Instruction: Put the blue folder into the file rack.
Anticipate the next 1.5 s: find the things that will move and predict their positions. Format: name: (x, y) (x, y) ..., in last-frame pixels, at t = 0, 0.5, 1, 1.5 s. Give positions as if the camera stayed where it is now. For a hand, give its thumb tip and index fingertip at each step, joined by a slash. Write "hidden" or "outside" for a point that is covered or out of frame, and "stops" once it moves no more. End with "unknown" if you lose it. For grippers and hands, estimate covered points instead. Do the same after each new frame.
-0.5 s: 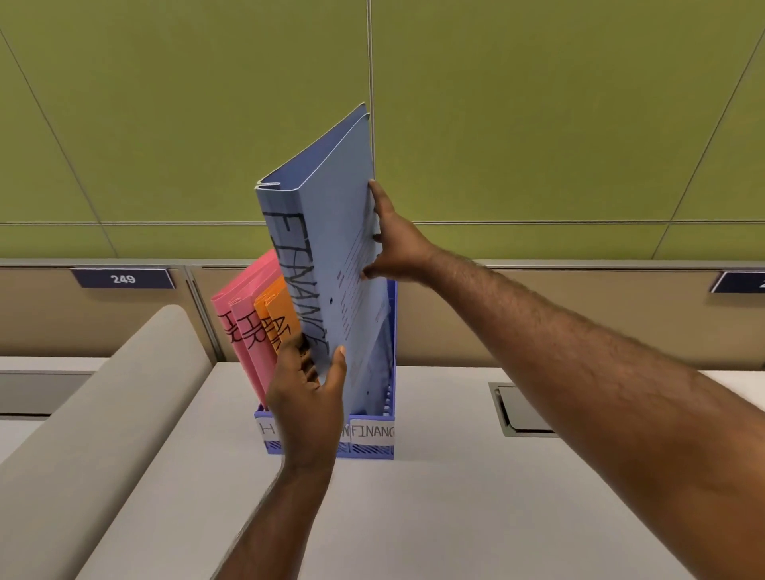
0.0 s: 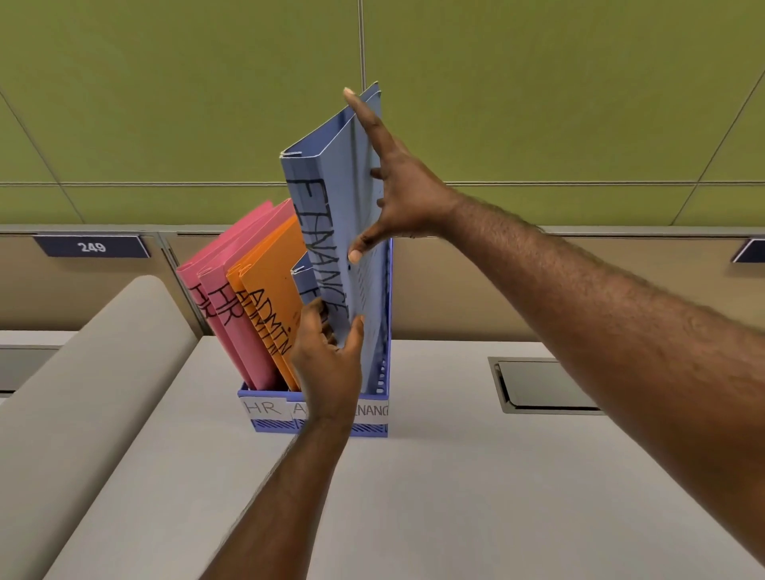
blue FINANCE folder: (343, 233) (339, 244) (355, 283) (362, 306)
left hand: (362, 315)/(329, 294) (365, 319)/(330, 303) (377, 353)/(341, 333) (372, 382)/(343, 351)
right hand: (340, 254)/(350, 104) (339, 280)/(320, 158) (360, 321)/(343, 214) (366, 345)/(356, 241)

